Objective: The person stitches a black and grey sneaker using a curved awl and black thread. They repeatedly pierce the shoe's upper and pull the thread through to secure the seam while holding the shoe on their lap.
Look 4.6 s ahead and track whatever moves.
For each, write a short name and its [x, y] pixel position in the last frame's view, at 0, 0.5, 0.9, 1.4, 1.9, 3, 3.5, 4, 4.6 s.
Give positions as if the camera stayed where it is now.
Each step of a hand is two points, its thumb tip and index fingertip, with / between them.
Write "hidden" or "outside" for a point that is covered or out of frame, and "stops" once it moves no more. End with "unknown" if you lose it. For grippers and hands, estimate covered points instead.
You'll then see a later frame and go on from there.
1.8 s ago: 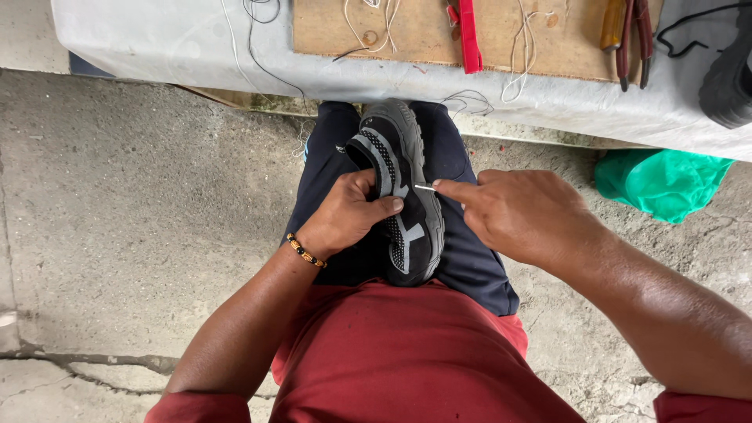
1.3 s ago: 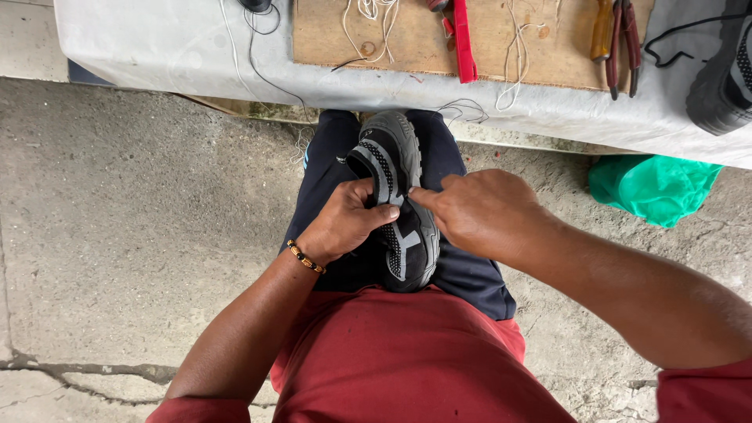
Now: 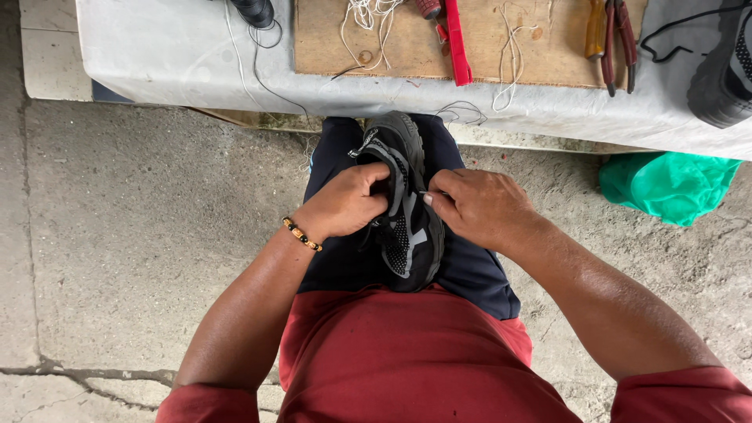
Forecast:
wooden-handled awl: [455, 197] [470, 212] [457, 192] [465, 195] [565, 177] [452, 197] [495, 189] [457, 215] [457, 213]
black stitching thread: hidden hidden hidden hidden [525, 130] [472, 165] hidden hidden hidden
left hand: [382, 198]/[400, 184] [394, 194]/[395, 194] [319, 166]/[320, 156] [365, 178]/[374, 169] [387, 207]/[391, 215] [353, 179]/[330, 195] [404, 213]/[401, 205] [401, 214]/[400, 198] [401, 214]/[402, 199]
right hand: [432, 190]/[434, 188] [461, 194]/[457, 210] [445, 191]/[435, 178] [453, 191]/[441, 185] [626, 126]/[610, 77] [408, 200]/[440, 204] [492, 187]/[475, 173] [464, 218]/[443, 198] [467, 218]/[441, 200]

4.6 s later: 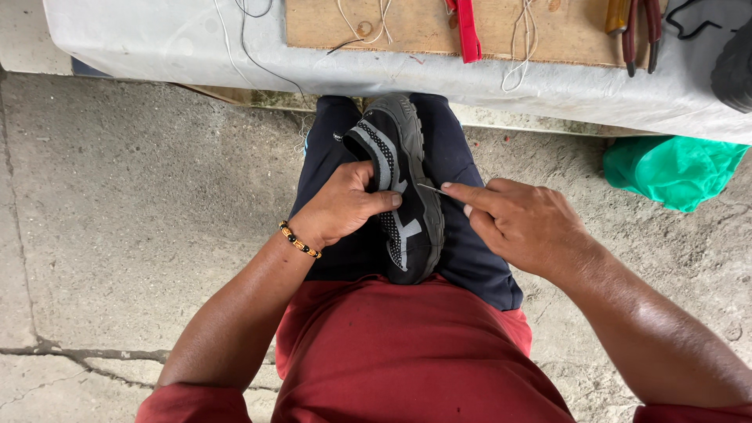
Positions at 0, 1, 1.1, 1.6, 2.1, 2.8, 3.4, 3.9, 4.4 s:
wooden-handled awl: [463, 201] [471, 181] [469, 184] [462, 185] [468, 183] [465, 175] [505, 199] [469, 187] [464, 188]
left hand: [403, 199]/[404, 183] [375, 173]/[365, 161] [330, 168]/[333, 161] [388, 184]/[402, 180] [404, 182]/[403, 179] [324, 148]/[320, 144] [414, 185]/[410, 179] [400, 186]/[377, 185] [389, 171]/[360, 187]
right hand: [473, 206]/[446, 186] [457, 186]/[445, 147] [451, 190]/[447, 163] [436, 183]/[439, 177] [428, 203]/[451, 192] [457, 176]/[446, 171] [506, 184]/[479, 182] [448, 181]/[432, 151] [417, 194]/[444, 185]

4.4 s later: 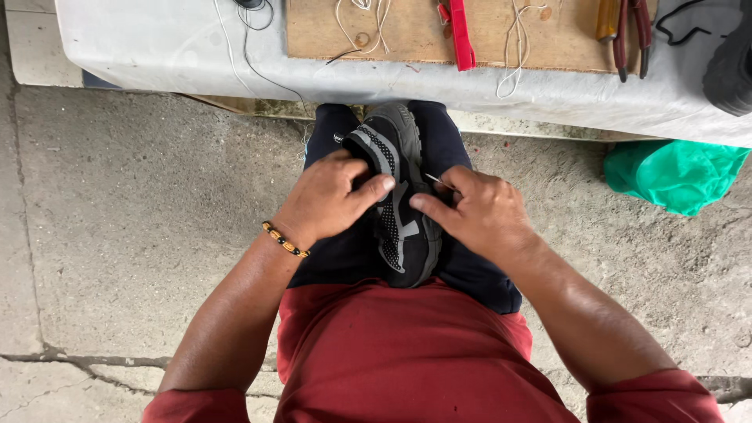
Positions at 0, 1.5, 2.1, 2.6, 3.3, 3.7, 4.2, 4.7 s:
wooden-handled awl: [463, 193] [465, 211] [470, 206] [451, 204] [466, 195] [466, 197] [471, 231] [465, 189]
left hand: [389, 177]/[361, 193] [407, 209]/[410, 190] [403, 211]/[402, 198] [399, 213]/[397, 203] [334, 156]/[344, 159] [384, 199]/[406, 188] [405, 189]/[407, 188] [321, 170]/[319, 168]
right hand: [417, 199]/[444, 190] [475, 217]/[450, 194] [482, 216]/[449, 198] [445, 214]/[420, 201] [442, 197]/[449, 197] [440, 197]/[445, 192] [452, 222]/[455, 238] [454, 190]/[446, 184]

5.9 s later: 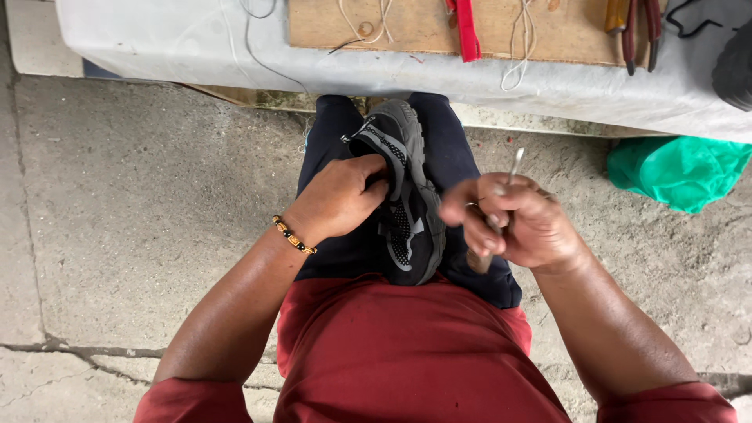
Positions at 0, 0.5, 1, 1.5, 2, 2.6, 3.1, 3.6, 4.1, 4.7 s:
wooden-handled awl: [495, 214] [462, 194] [501, 197] [474, 211] [474, 213] [457, 201] [471, 197] [475, 195] [502, 196] [468, 210]
black stitching thread: [526, 143] [485, 164] [480, 166] [505, 186] [505, 186] [493, 167] [483, 150] [480, 154] [508, 157] hidden
left hand: [387, 184]/[391, 180] [377, 182]/[355, 187] [376, 150]/[371, 157] [414, 209]/[417, 192] [416, 213]/[417, 197] [407, 212]/[409, 199] [347, 187]/[345, 178] [380, 186]/[386, 181] [401, 196]/[413, 193] [332, 170]/[334, 167]
right hand: [496, 193]/[504, 224] [420, 199]/[455, 204] [497, 183]/[495, 148] [479, 222]/[459, 196] [489, 220]/[458, 198] [451, 216]/[429, 198] [451, 197]/[459, 193] [447, 195]/[454, 195] [447, 200]/[486, 193] [466, 212]/[454, 205]

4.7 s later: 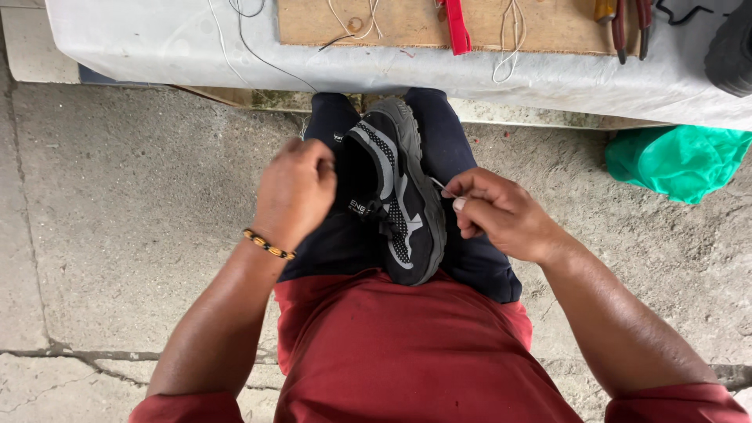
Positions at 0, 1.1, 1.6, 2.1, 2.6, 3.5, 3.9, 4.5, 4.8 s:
wooden-handled awl: [462, 203] [544, 199] [482, 188] [458, 195] [492, 201] [473, 212] [475, 207] [460, 205] [479, 189]
black stitching thread: hidden [521, 124] [496, 147] [475, 167] [482, 173] [495, 184] [495, 184] [443, 178] [415, 175]
left hand: [326, 167]/[327, 163] [368, 180]/[358, 185] [385, 176]/[378, 175] [361, 172]/[338, 182] [355, 165]/[349, 162] [405, 217]/[417, 194] [407, 221]/[417, 199] [402, 229]/[409, 212] [406, 199]/[407, 186]
right hand: [460, 206]/[448, 199] [524, 180]/[510, 163] [450, 192]/[451, 174] [415, 199]/[451, 204] [456, 184]/[456, 175] [484, 222]/[460, 201] [489, 217]/[458, 198] [452, 212]/[434, 206] [477, 178]/[456, 184]

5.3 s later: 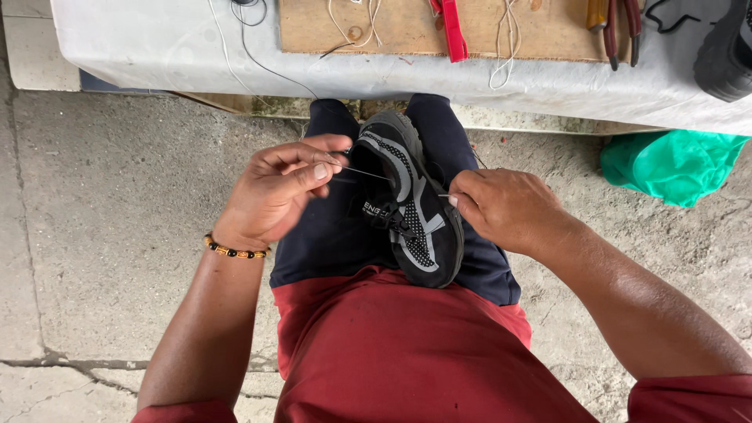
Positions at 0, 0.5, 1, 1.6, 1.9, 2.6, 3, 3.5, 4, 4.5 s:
wooden-handled awl: [476, 199] [476, 200] [506, 188] [481, 204] [469, 205] [490, 193] [572, 214] [486, 195] [474, 202] [480, 196]
black stitching thread: [365, 173] [435, 163] [491, 155] hidden hidden [476, 168] [515, 161] hidden hidden hidden
left hand: [334, 171]/[337, 166] [404, 198]/[423, 196] [403, 197]/[415, 190] [381, 195]/[379, 194] [307, 163]/[309, 158] [379, 188]/[391, 178] [387, 195]/[376, 205] [377, 183]/[375, 179] [392, 195]/[383, 188] [377, 177]/[364, 187]
right hand: [456, 199]/[463, 196] [453, 206]/[459, 197] [453, 199]/[498, 200] [446, 220]/[464, 215] [442, 216]/[456, 211] [480, 196]/[472, 190] [598, 185]/[557, 154] [461, 195]/[460, 193] [433, 204]/[463, 201] [447, 203]/[457, 188]

